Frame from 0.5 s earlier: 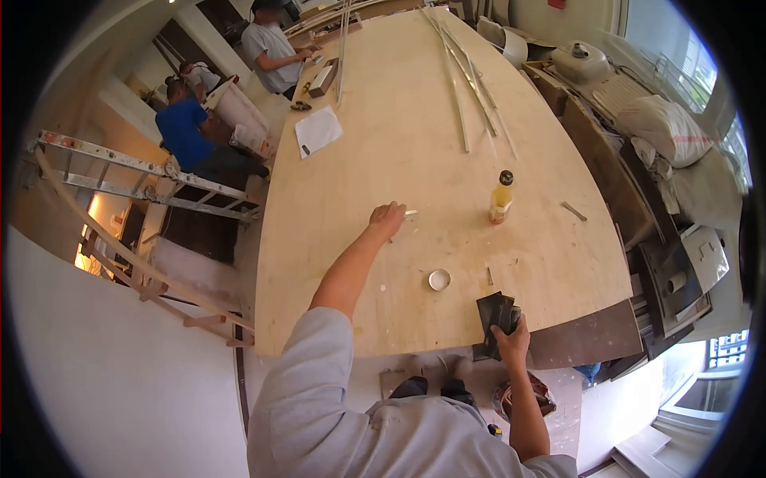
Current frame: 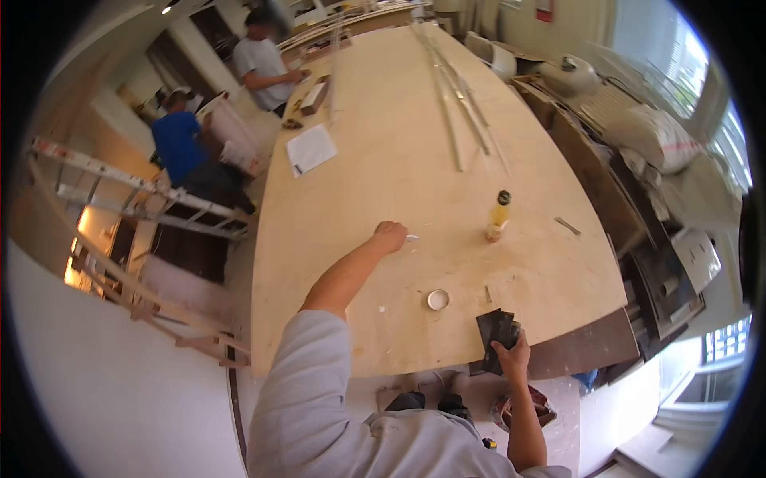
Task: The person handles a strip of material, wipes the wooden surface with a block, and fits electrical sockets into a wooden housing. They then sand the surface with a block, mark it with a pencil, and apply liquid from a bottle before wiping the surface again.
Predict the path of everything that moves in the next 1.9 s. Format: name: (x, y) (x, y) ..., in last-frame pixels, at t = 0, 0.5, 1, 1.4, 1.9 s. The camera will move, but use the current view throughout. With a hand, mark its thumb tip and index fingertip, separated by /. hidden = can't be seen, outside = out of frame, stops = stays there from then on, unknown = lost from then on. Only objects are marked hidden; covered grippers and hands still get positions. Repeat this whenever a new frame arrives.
small white cigarette-like stick: (410, 237) (404, 251) (411, 238) (405, 239) hidden
left hand: (396, 238)/(395, 239) (397, 241)/(393, 242) (402, 241)/(398, 234) (413, 252)/(403, 252) (512, 215)/(495, 210)

